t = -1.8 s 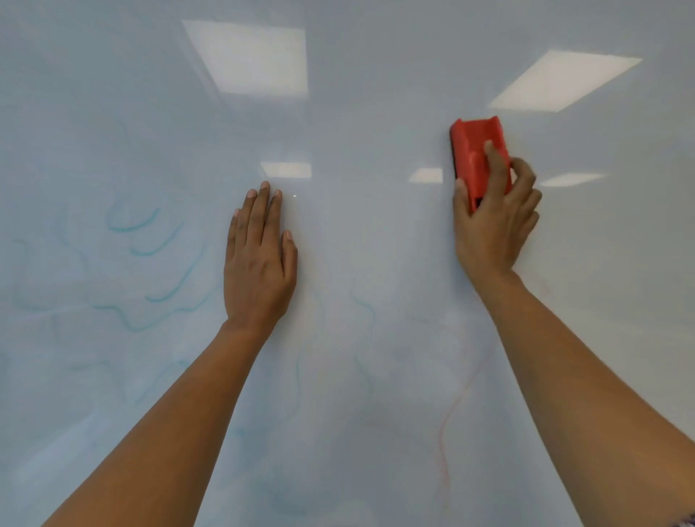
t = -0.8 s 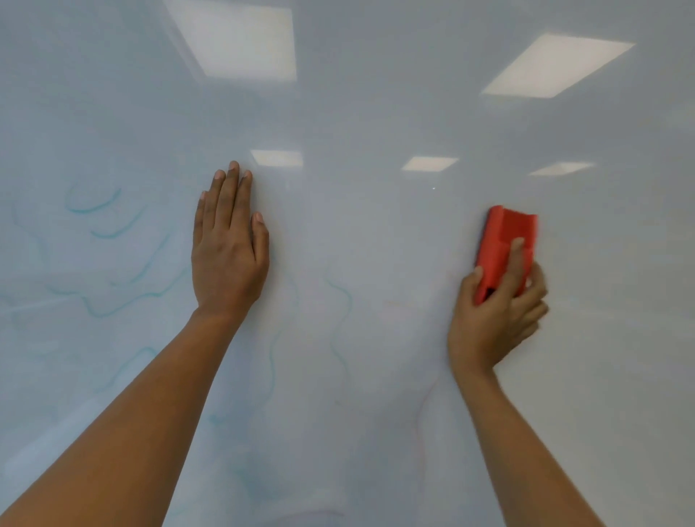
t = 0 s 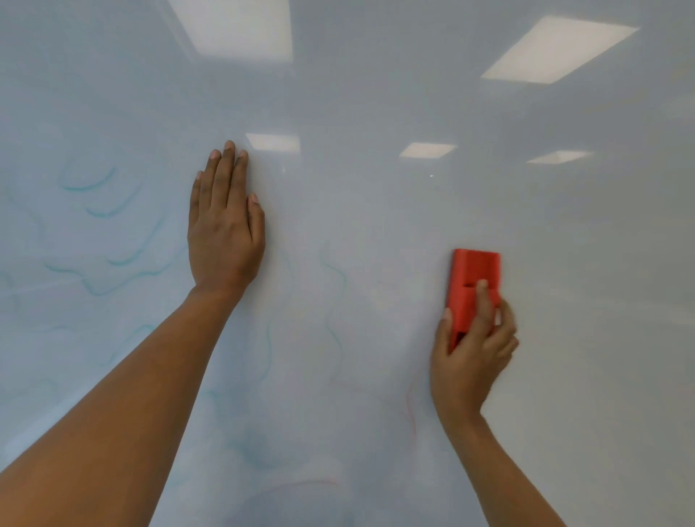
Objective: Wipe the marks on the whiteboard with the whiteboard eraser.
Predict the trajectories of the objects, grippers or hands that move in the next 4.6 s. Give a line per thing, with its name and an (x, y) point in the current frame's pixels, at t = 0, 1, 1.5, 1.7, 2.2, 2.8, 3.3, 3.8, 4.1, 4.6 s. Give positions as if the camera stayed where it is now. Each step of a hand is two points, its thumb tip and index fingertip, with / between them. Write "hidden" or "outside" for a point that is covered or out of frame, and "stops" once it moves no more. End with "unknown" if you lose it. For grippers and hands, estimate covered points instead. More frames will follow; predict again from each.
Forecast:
red whiteboard eraser: (474, 299) (482, 279) (408, 371) (498, 269) (424, 382) (504, 272) (340, 302) (334, 277) (366, 311) (336, 428)
left hand: (243, 194)/(232, 152) (241, 194)/(232, 151) (240, 194)/(231, 152) (240, 193)/(231, 151) (238, 194)/(231, 152) (240, 194)/(231, 152) (239, 194)/(231, 152) (240, 194)/(231, 153) (240, 193)/(231, 152) (272, 259)/(270, 219)
right hand: (450, 309)/(482, 283) (459, 291)/(494, 263) (415, 391)/(405, 362) (478, 284)/(512, 254) (430, 401)/(423, 371) (490, 289)/(517, 255) (350, 324)/(332, 289) (338, 303)/(330, 261) (382, 331)/(360, 297) (350, 444)/(323, 422)

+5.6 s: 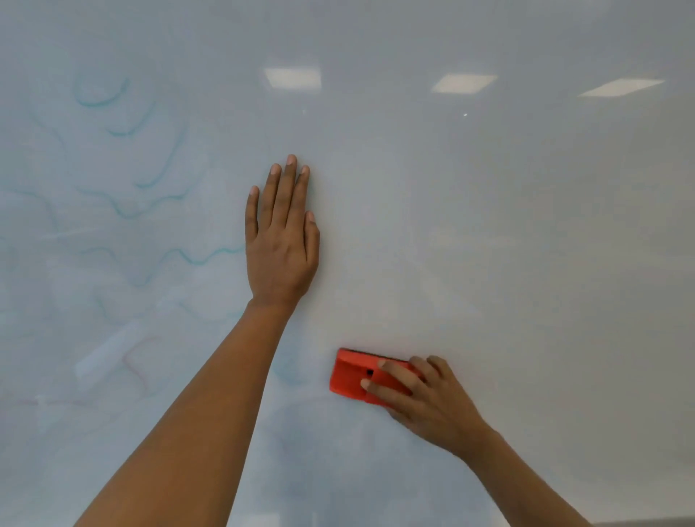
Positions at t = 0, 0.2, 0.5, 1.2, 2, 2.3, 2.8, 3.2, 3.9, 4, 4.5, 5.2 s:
red whiteboard eraser: (376, 379) (460, 259) (374, 402) (466, 307) (378, 341) (334, 454) (324, 354) (352, 521) (409, 336) (396, 340) (354, 341) (262, 327)
left hand: (300, 211)/(296, 167) (299, 210)/(294, 166) (298, 211)/(294, 167) (298, 210)/(294, 167) (299, 211)/(294, 168) (299, 211)/(294, 168) (300, 211)/(296, 168) (301, 212)/(297, 169) (299, 212)/(295, 169) (299, 211)/(295, 168) (249, 204)/(250, 160) (136, 218)/(131, 170)
right hand: (381, 392)/(363, 374) (445, 277)/(465, 246) (382, 419)/(365, 399) (457, 325)/(470, 297) (379, 362)/(373, 334) (351, 467)/(314, 460) (331, 372)/(317, 349) outside (402, 349)/(408, 325) (390, 353)/(395, 329) (356, 354)/(348, 327) (271, 345)/(253, 316)

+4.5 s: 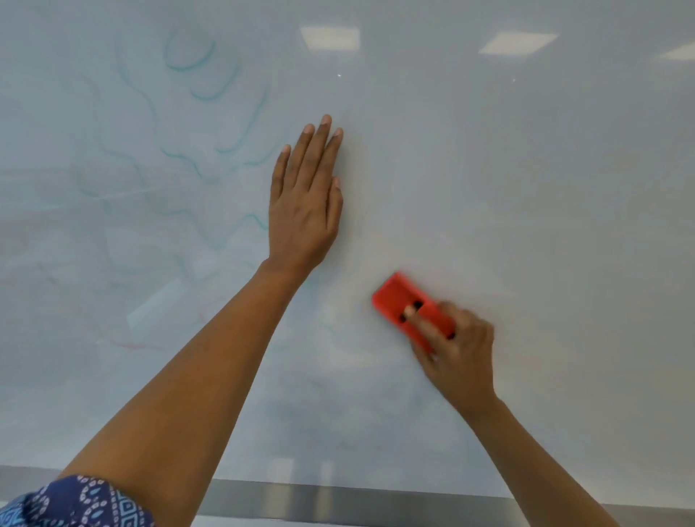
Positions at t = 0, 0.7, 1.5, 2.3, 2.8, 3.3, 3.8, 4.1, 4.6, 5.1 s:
red whiteboard eraser: (414, 313) (328, 294) (303, 246) (260, 290) (261, 291) (206, 345) (121, 343) (257, 315) (107, 394) (76, 350)
left hand: (326, 174)/(330, 129) (219, 184)/(216, 137) (193, 185)/(187, 142) (196, 188)/(191, 145) (170, 186)/(173, 145) outside outside outside outside outside
right hand: (415, 326)/(411, 300) (335, 311)/(321, 283) (304, 268)/(297, 232) (266, 307)/(253, 278) (261, 310)/(252, 276) (220, 356)/(191, 336) (128, 363)/(101, 339) (239, 317)/(263, 307) (126, 410)/(83, 393) (97, 361)/(58, 348)

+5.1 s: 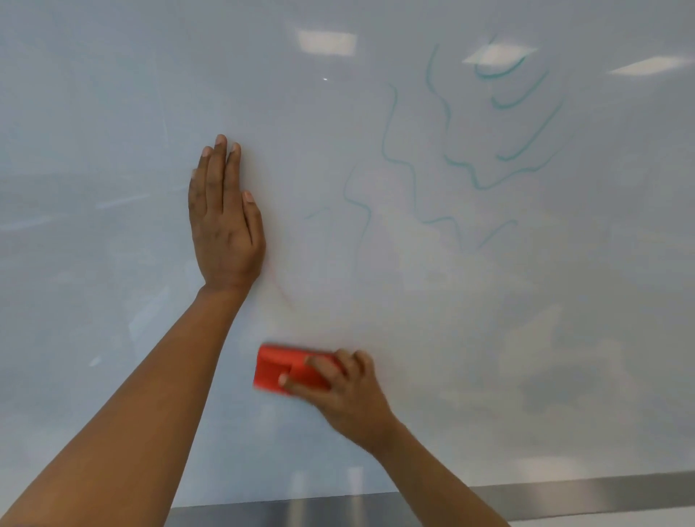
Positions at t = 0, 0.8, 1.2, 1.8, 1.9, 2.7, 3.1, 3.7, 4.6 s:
red whiteboard eraser: (296, 371) (476, 327) (335, 430) (297, 388) (295, 385) (241, 345) (215, 108) (147, 186) (379, 45)
left hand: (235, 189)/(222, 146) (237, 191)/(225, 148) (236, 191)/(225, 148) (185, 191)/(178, 150) (154, 193)/(147, 154) (122, 208)/(113, 164) (115, 193)/(102, 143) (93, 170)/(35, 120) (233, 101)/(224, 52)
right hand: (314, 380)/(285, 369) (452, 331)/(485, 318) (358, 436)/(320, 432) (320, 392)/(281, 387) (320, 389)/(279, 389) (266, 341)/(222, 344) (235, 142)/(211, 83) (179, 196)/(132, 175) (366, 93)/(383, 29)

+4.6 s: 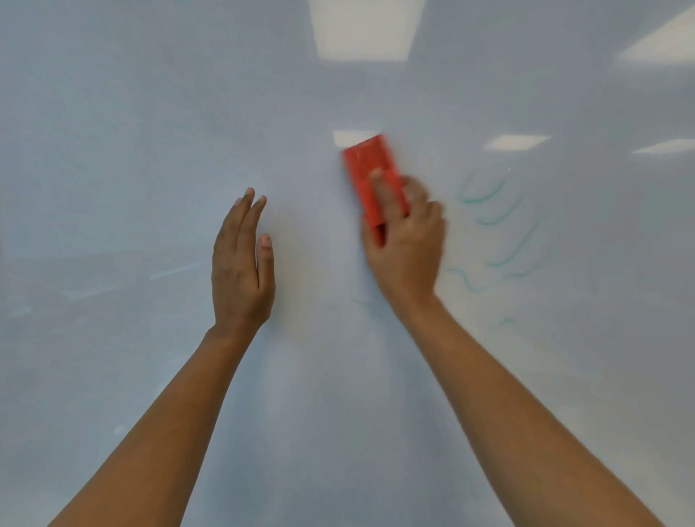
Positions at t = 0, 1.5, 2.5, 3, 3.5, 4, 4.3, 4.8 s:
red whiteboard eraser: (376, 185) (396, 236) (422, 274) (316, 363) (520, 261) (412, 418) (558, 315) (504, 329)
left hand: (260, 231)/(258, 196) (310, 219)/(307, 184) (309, 219)/(307, 184) (284, 202)/(305, 186) (313, 219)/(316, 192) (382, 229)/(376, 197) (423, 229)/(415, 195) (474, 222)/(465, 186)
right hand: (367, 217)/(378, 174) (403, 262)/(396, 223) (433, 296)/(423, 262) (333, 383)/(303, 363) (502, 283)/(529, 250) (433, 438)/(406, 415) (558, 338)/(570, 306) (515, 356)/(510, 321)

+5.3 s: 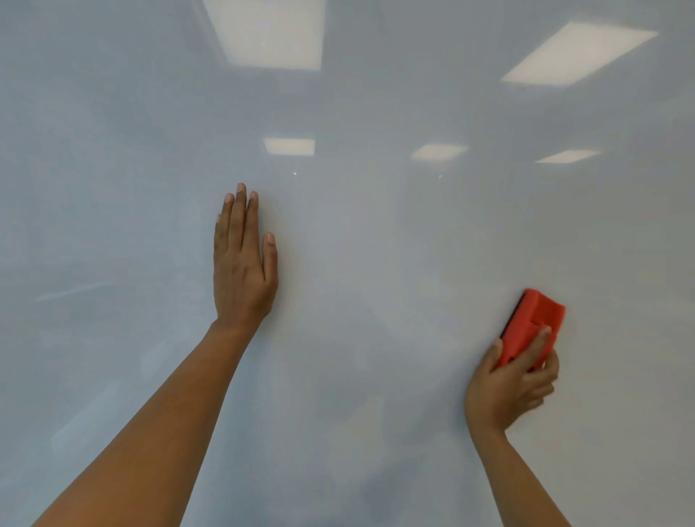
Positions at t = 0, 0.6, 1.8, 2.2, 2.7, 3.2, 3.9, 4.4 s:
red whiteboard eraser: (529, 332) (419, 161) (610, 236) (434, 369) (284, 314) (103, 365) outside outside
left hand: (264, 231)/(248, 194) (263, 237)/(252, 198) (263, 237)/(254, 200) (261, 237)/(252, 200) (150, 260)/(151, 222) (61, 243)/(70, 208) (66, 252)/(72, 213) (67, 254)/(74, 215)
right hand: (497, 340)/(543, 329) (405, 190)/(419, 155) (585, 248)/(621, 231) (415, 393)/(425, 370) (288, 352)/(277, 319) (121, 403)/(81, 375) outside outside

